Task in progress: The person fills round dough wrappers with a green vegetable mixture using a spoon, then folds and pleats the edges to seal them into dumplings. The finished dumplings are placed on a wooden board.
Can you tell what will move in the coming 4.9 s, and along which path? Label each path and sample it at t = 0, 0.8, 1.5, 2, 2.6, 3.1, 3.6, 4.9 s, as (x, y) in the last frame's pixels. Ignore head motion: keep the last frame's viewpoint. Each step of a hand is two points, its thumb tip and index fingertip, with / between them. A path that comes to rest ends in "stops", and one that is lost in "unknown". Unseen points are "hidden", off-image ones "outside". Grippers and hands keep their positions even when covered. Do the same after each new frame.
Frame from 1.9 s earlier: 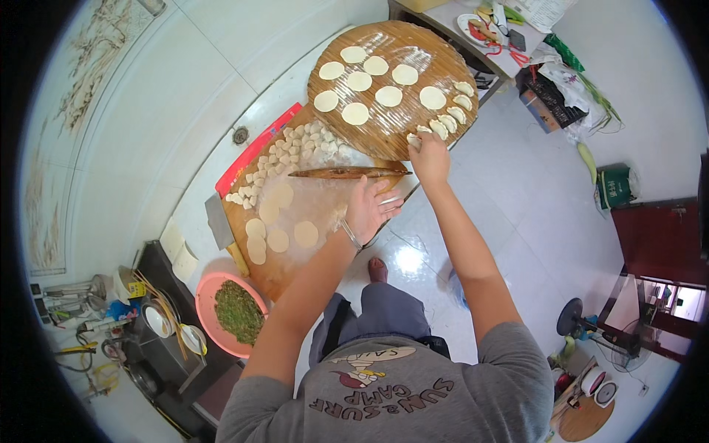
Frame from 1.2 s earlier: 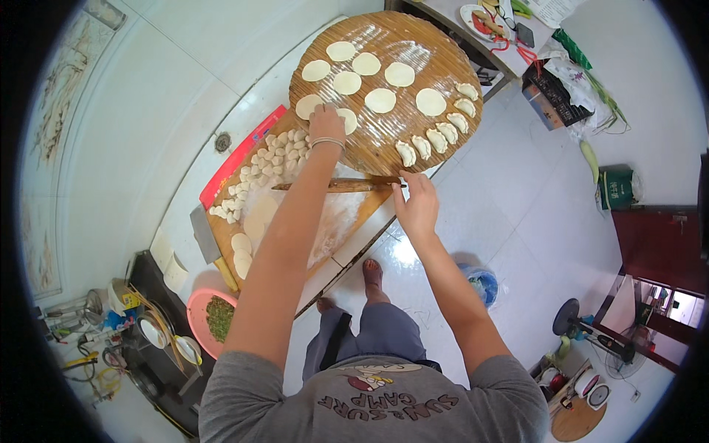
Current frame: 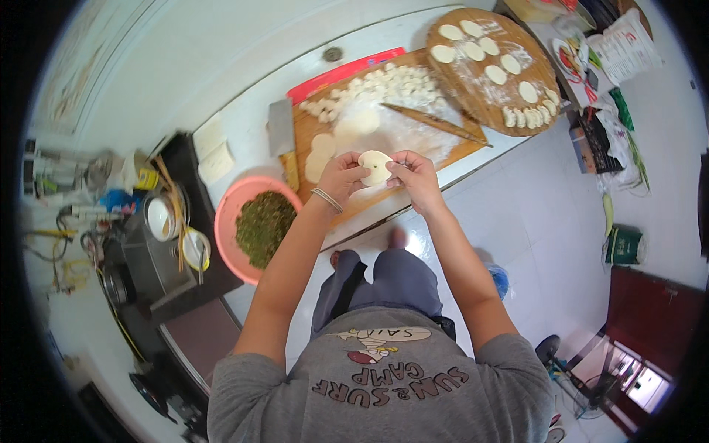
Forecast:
round dough wrapper: (374, 168) (241, 276) (249, 277) (248, 272) (252, 259) (251, 259) (256, 254) (251, 253)
long metal spoon: hidden (315, 227) (310, 232) (308, 239) (311, 213) (304, 227) (306, 217) (299, 212)
left hand: (367, 169)/(369, 159) (246, 270)/(254, 257) (253, 275)/(261, 259) (251, 269)/(258, 253) (240, 249)/(258, 239) (230, 238)/(263, 230) (234, 235)/(266, 225) (233, 231)/(260, 225)
right hand: (388, 164)/(387, 162) (344, 206)/(353, 202) (304, 244)/(304, 240) (300, 243)/(305, 243) (310, 211)/(305, 217) (310, 230)/(301, 231) (324, 223)/(315, 222) (307, 207)/(298, 213)

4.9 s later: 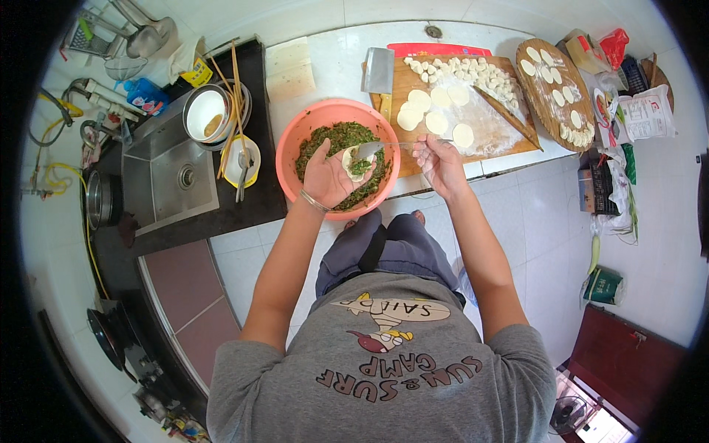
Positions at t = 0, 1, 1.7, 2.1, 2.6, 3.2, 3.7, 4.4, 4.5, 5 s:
round dough wrapper: (359, 163) (367, 165) (368, 160) (371, 161) (372, 160) (372, 153) (373, 152) (370, 158) stops
long metal spoon: (403, 144) (416, 148) (424, 134) (410, 152) (418, 162) (406, 181) (414, 177) (412, 183) (416, 179) (405, 183)
left hand: (328, 139)/(366, 141) (338, 136)/(380, 148) (337, 136)/(380, 143) (340, 137)/(380, 145) (338, 136)/(382, 142) (335, 127)/(382, 135) (335, 129)/(380, 133) (333, 134)/(380, 138) stops
right hand: (432, 136)/(419, 139) (438, 130)/(428, 139) (445, 129)/(433, 133) (427, 148)/(418, 151) (431, 167)/(426, 162) (419, 194)/(414, 189) (425, 194)/(422, 186) (419, 201)/(418, 190) (423, 196)/(423, 185) (414, 201)/(412, 190)

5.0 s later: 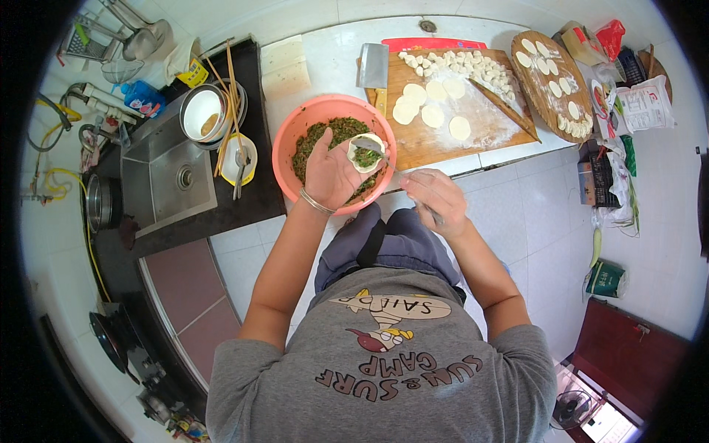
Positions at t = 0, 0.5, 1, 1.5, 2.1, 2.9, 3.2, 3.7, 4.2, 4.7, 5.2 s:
round dough wrapper: (366, 153) (367, 152) (366, 156) (367, 160) (369, 166) (371, 173) (371, 168) (369, 172) (368, 169) (368, 161) (365, 161)
long metal spoon: (400, 175) (400, 180) (420, 167) (444, 156) (442, 156) (429, 151) (435, 141) (427, 149) (427, 149) (402, 158) (418, 137)
right hand: (409, 193)/(406, 181) (407, 198)/(405, 186) (431, 177)/(429, 169) (468, 150)/(456, 158) (460, 152)/(451, 158) (446, 144)/(436, 150) (458, 133)/(443, 140) (447, 140)/(437, 148) (447, 140)/(438, 147) (415, 154)/(409, 158) (448, 123)/(433, 128)

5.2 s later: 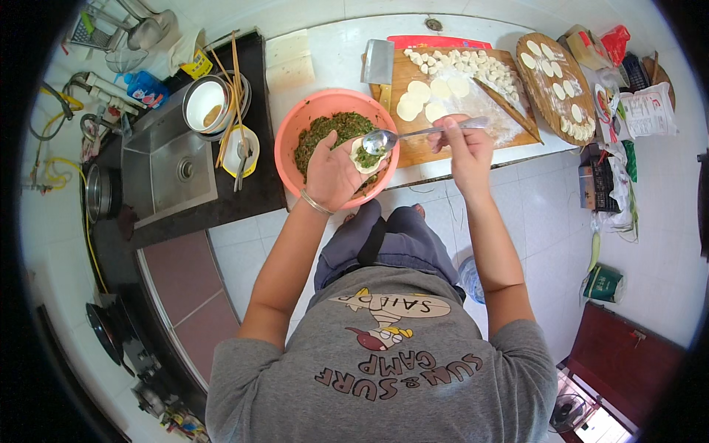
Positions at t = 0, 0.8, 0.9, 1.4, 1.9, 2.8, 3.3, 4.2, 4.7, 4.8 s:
round dough wrapper: (369, 155) (353, 146) (358, 146) (385, 149) (389, 151) (401, 150) (412, 152) stops
long metal spoon: (423, 132) (397, 160) stops
left hand: (335, 129)/(379, 131) (321, 130)/(361, 129) (327, 128)/(366, 128) (358, 127)/(398, 130) (369, 130)/(400, 136) (369, 130)/(403, 137) (374, 129)/(415, 141) (382, 133)/(414, 142) stops
right hand: (454, 119)/(438, 124) (413, 162)/(409, 168) (413, 166)/(417, 171) (398, 172)/(396, 165) (404, 157)/(408, 153) (422, 146)/(425, 135) (428, 161)/(435, 152) stops

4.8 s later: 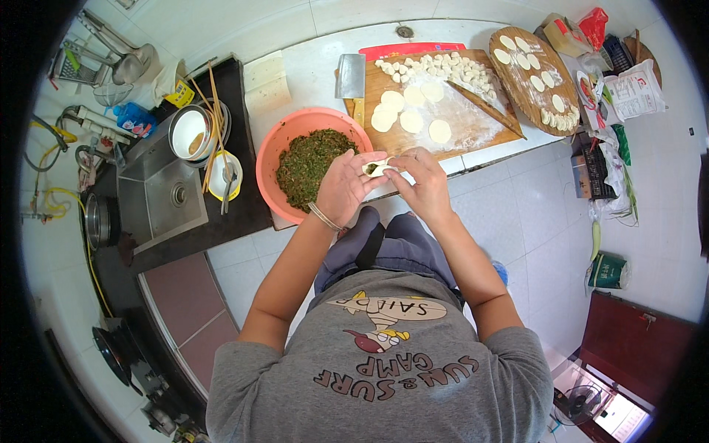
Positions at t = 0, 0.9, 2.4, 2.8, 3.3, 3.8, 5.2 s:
round dough wrapper: (376, 168) (380, 172) (390, 181) (391, 181) (392, 187) (395, 190) (376, 154)
left hand: (350, 149)/(382, 155) (355, 151)/(384, 158) (369, 156)/(401, 161) (367, 156)/(399, 163) (368, 156)/(404, 167) (370, 157)/(405, 171) (333, 143)/(380, 135)

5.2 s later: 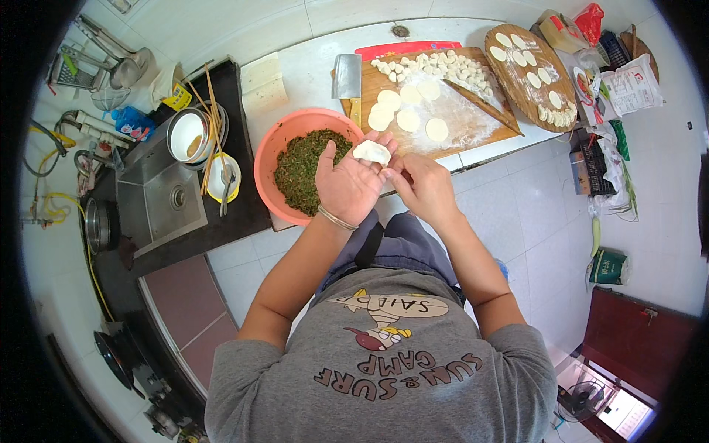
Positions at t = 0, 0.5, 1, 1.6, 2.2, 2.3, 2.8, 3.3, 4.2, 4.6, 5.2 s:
round dough wrapper: (372, 153) (373, 153) (383, 160) (383, 162) (387, 165) (389, 166) (392, 168) (391, 168) (400, 180) (400, 184) (405, 190)
left hand: (329, 142)/(376, 134) (334, 141)/(377, 133) (345, 146)/(385, 139) (348, 148)/(387, 143) (359, 148)/(393, 146) (362, 149)/(396, 147) (365, 147)/(400, 149) (370, 146)/(400, 148) (383, 151)/(414, 157) (391, 155)/(419, 163) (397, 153)/(425, 169)
right hand: (389, 172)/(399, 174) (398, 171)/(400, 168) (398, 173)/(403, 168) (404, 172)/(405, 167) (413, 173)/(407, 167) (412, 173)/(409, 167) (417, 171)/(410, 164) (413, 170)/(412, 162) (419, 176)/(412, 170) (413, 182)/(413, 175) (420, 182)/(419, 178)

